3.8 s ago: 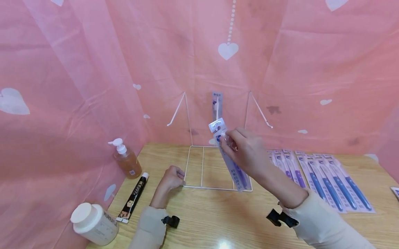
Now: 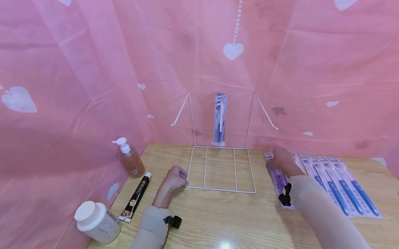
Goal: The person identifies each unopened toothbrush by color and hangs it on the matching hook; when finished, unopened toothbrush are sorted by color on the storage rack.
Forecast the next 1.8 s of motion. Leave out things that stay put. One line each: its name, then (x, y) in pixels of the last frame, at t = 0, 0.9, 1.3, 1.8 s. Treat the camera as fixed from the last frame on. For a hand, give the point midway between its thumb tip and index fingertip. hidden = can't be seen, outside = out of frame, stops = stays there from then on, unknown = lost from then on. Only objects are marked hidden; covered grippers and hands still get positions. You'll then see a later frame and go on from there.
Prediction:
packaged purple toothbrush: (279, 180) (274, 168) (263, 160) (245, 153)
right hand: (278, 161) (277, 149) (265, 144) (251, 143)

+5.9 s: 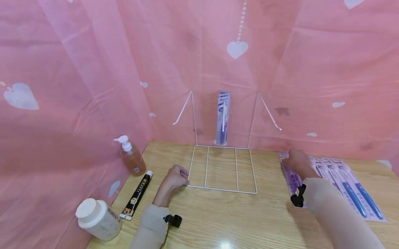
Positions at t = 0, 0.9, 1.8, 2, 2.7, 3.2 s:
packaged purple toothbrush: (292, 179) (283, 170) (259, 157) (251, 157) (234, 156) hidden
right hand: (294, 162) (286, 149) (264, 145) (257, 144) (239, 145) unknown

